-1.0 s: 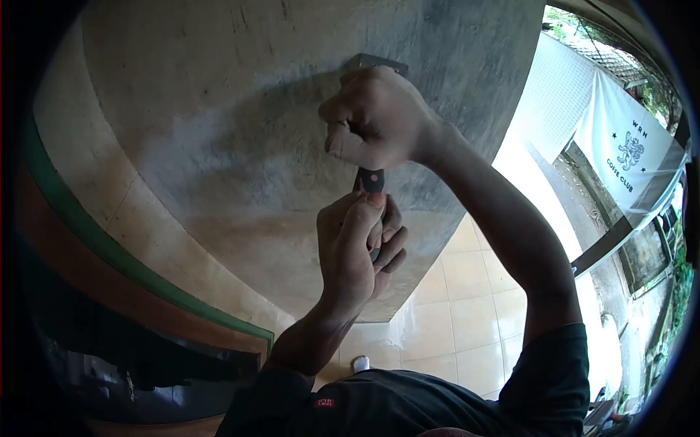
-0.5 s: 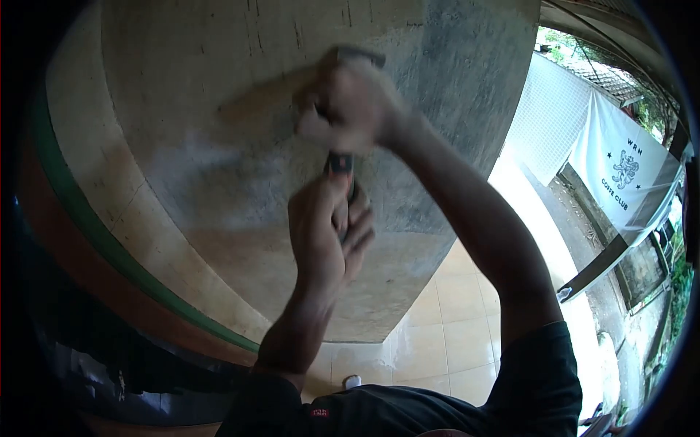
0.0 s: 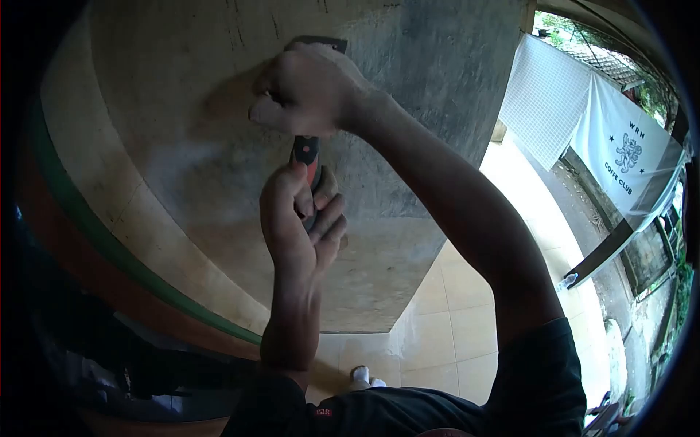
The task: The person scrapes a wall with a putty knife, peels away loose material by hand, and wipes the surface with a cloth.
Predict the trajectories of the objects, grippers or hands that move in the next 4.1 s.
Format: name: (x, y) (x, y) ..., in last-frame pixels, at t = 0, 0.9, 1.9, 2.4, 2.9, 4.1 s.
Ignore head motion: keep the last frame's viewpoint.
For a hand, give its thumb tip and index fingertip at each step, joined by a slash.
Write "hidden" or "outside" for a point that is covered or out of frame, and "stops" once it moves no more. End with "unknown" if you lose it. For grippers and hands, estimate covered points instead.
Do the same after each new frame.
putty knife with black and red handle: (306, 149) (327, 152) (329, 171) (337, 177) (329, 367) (303, 363)
small brownish cloth: hidden hidden hidden (335, 97) (402, 254) (330, 253)
left hand: (293, 162)/(297, 210) (329, 161)/(319, 202) (329, 186)/(316, 224) (339, 196)/(329, 216) (329, 375)/(325, 380) (307, 371)/(302, 373)
right hand: (264, 107)/(287, 108) (286, 113)/(311, 105) (303, 117)/(325, 118) (311, 96)/(330, 110) (401, 246)/(402, 253) (342, 240)/(337, 209)

